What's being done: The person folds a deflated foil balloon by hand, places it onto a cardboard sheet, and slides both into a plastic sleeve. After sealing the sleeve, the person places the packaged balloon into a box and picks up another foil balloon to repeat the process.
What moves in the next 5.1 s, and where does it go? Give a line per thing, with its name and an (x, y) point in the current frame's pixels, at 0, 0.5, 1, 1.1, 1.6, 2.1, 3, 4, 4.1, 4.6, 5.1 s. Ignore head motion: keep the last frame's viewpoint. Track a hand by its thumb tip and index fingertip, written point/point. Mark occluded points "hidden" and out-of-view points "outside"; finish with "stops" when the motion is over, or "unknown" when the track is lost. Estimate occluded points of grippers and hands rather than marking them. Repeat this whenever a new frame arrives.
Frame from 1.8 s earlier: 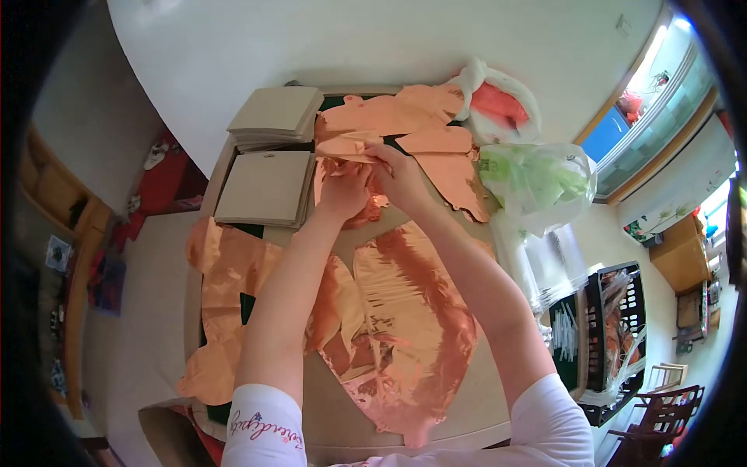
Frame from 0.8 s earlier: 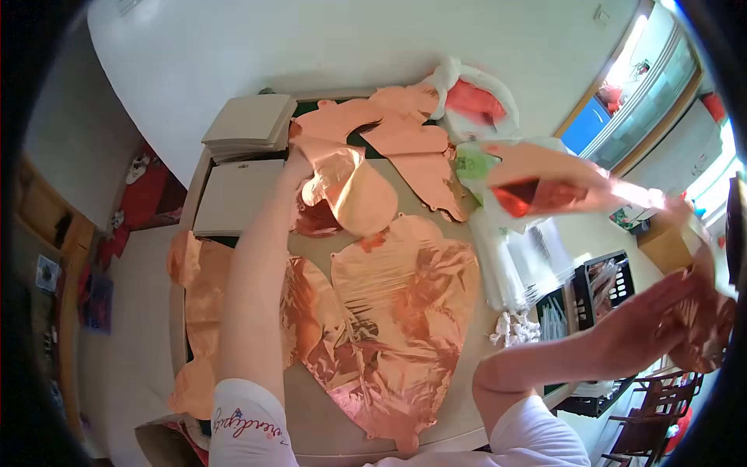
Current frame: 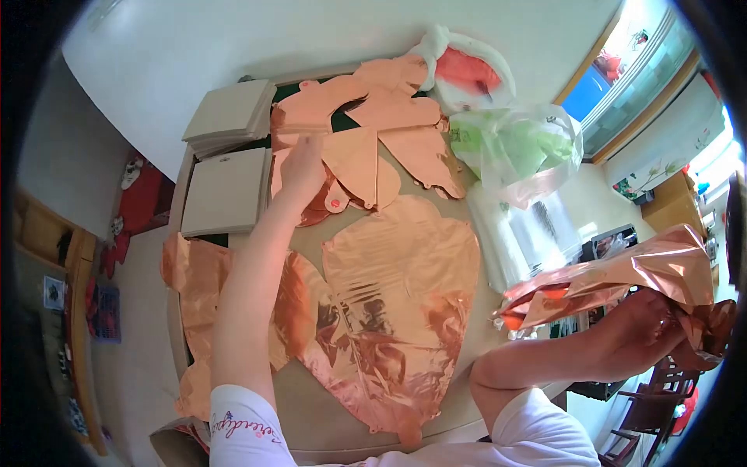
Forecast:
rose-gold foil balloon: (636, 274) (617, 266) (639, 294) (650, 298) hidden hidden hidden hidden outside (401, 339) (389, 328)
curved rose-gold foil balloon: (333, 146) (319, 108) (294, 106) stops
left hand: (322, 165)/(323, 148) (301, 107)/(293, 99) (304, 192)/(303, 172) (307, 226)/(302, 195) outside outside outside unknown
right hand: (677, 338)/(690, 323) (677, 333)/(690, 317) (677, 358)/(695, 331) (680, 364)/(698, 334) unknown

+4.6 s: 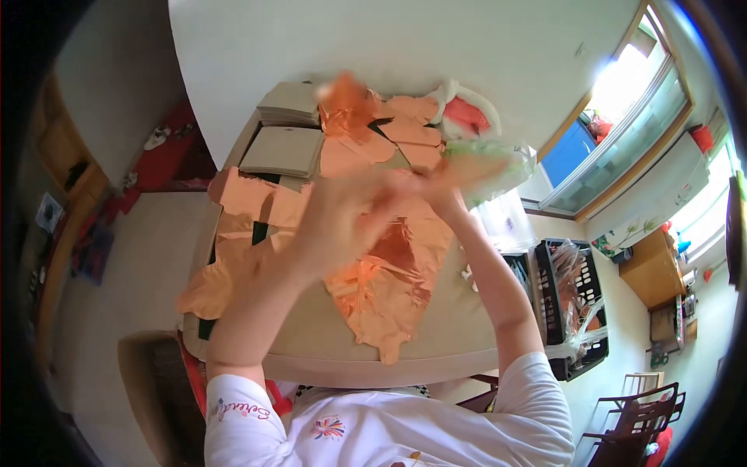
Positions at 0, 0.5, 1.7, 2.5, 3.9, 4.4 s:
rose-gold foil balloon: (409, 198) (387, 253) (389, 263) (387, 258) stops
left hand: (406, 209)/(406, 188) (373, 321)/(384, 308) (371, 320)/(380, 313) (344, 274)/(333, 252) (385, 301)/(386, 279) unknown
right hand: (417, 190)/(411, 177) (419, 214)/(408, 192) (419, 267)/(418, 253) stops

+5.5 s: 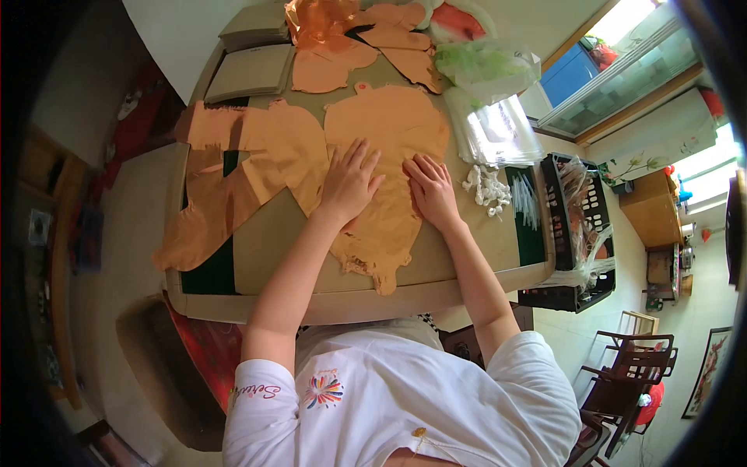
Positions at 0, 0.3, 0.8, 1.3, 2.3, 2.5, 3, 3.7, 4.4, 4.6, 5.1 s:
left hand: (379, 178)/(375, 151) (380, 178)/(374, 153) (387, 198)/(383, 173) (388, 201)/(384, 174) (388, 205)/(385, 180) stops
right hand: (413, 179)/(409, 162) (414, 179)/(408, 163) (413, 180)/(409, 163) (413, 180)/(408, 163) (414, 179)/(409, 165) (413, 180)/(409, 165) (412, 182)/(408, 166) (414, 181)/(412, 164) (422, 166)/(430, 149) (412, 163)/(418, 146) (413, 193)/(408, 169)

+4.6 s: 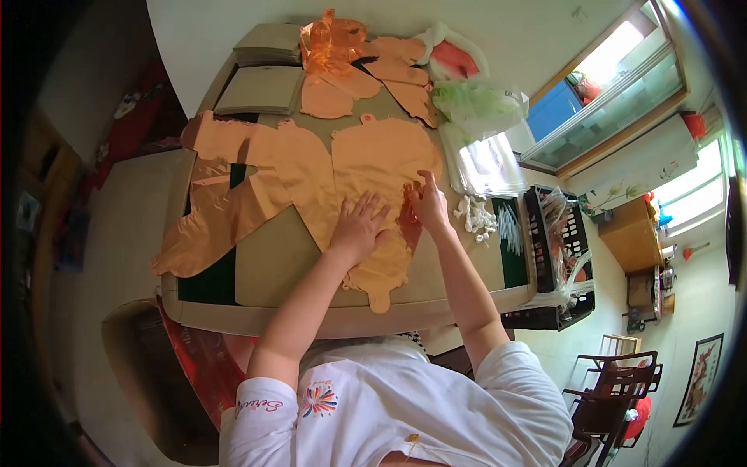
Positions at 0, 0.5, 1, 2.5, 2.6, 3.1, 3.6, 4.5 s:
rose-gold foil balloon: (378, 187) (377, 188) (380, 188) (385, 174) (386, 171) (384, 175) (381, 173) (387, 179)
left hand: (386, 230)/(385, 205) (387, 232)/(384, 205) (386, 232)/(383, 202) (384, 196)/(385, 176) stops
right hand: (410, 191)/(416, 175) (408, 219)/(405, 197) (403, 213)/(402, 192) (417, 184)/(412, 170) (422, 150)/(424, 137) (408, 140)/(414, 132) (407, 133)/(410, 120) (414, 125)/(419, 114)

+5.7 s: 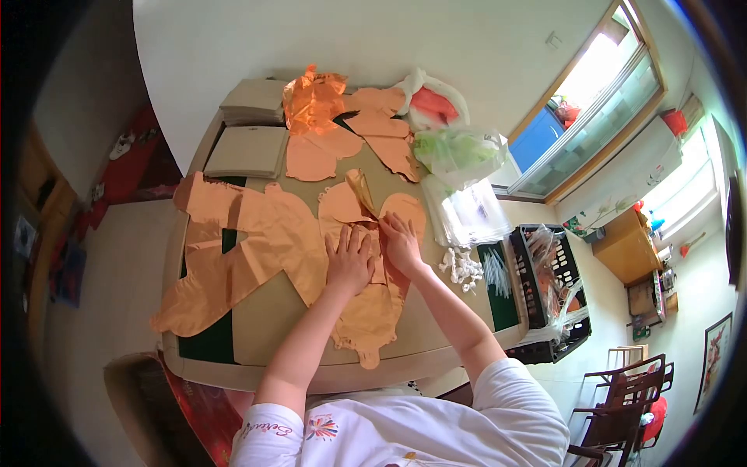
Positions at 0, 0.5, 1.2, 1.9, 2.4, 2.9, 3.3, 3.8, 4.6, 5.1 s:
rose-gold foil balloon: (364, 233) (360, 227) (357, 209) (354, 234) (351, 210) (355, 220) (353, 216) (350, 212) (347, 196) (353, 205)
heart-shaped rose-gold foil balloon: (303, 251) (303, 251) (303, 251) (303, 251) (303, 251) (359, 294) (361, 294) (360, 296) (355, 298) (354, 304)
right hand: (391, 236)/(383, 217) (378, 245)/(369, 225) (374, 248)/(370, 231) (374, 251)/(370, 224) (375, 249)/(370, 224) (401, 224)/(414, 207) (407, 220)/(418, 212) (394, 217)/(397, 208) (374, 249)/(370, 229) (376, 249)/(371, 230)

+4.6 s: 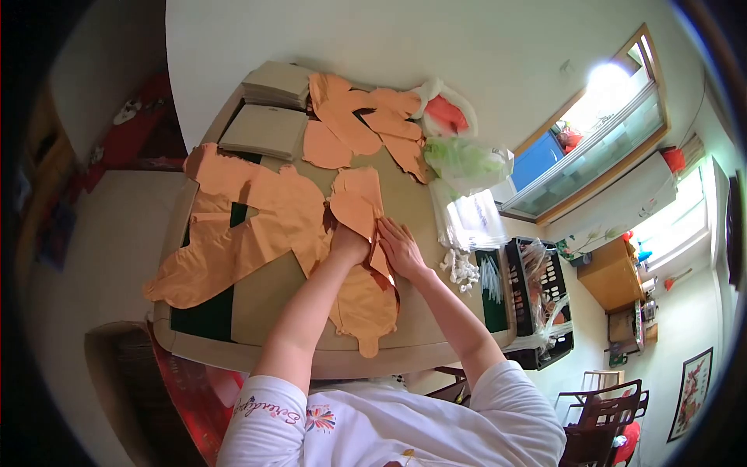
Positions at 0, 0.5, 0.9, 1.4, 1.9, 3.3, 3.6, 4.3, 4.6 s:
heart-shaped rose-gold foil balloon: (360, 286) (356, 292) (346, 262) (346, 267) (346, 263) (342, 276) (345, 270) (331, 264) (334, 266)
left hand: (373, 228)/(370, 213) (367, 237)/(367, 224) (377, 265)/(377, 245) (374, 264)/(376, 245) (375, 264)/(378, 245) (377, 212)/(380, 200) (378, 193)/(380, 180) (294, 208)/(282, 201) (319, 206)/(308, 196)
right hand: (382, 241)/(380, 221) (383, 241)/(381, 222) (385, 236)/(383, 217) (411, 298)/(391, 281) (414, 291)/(401, 279) (377, 242)/(376, 223) stops

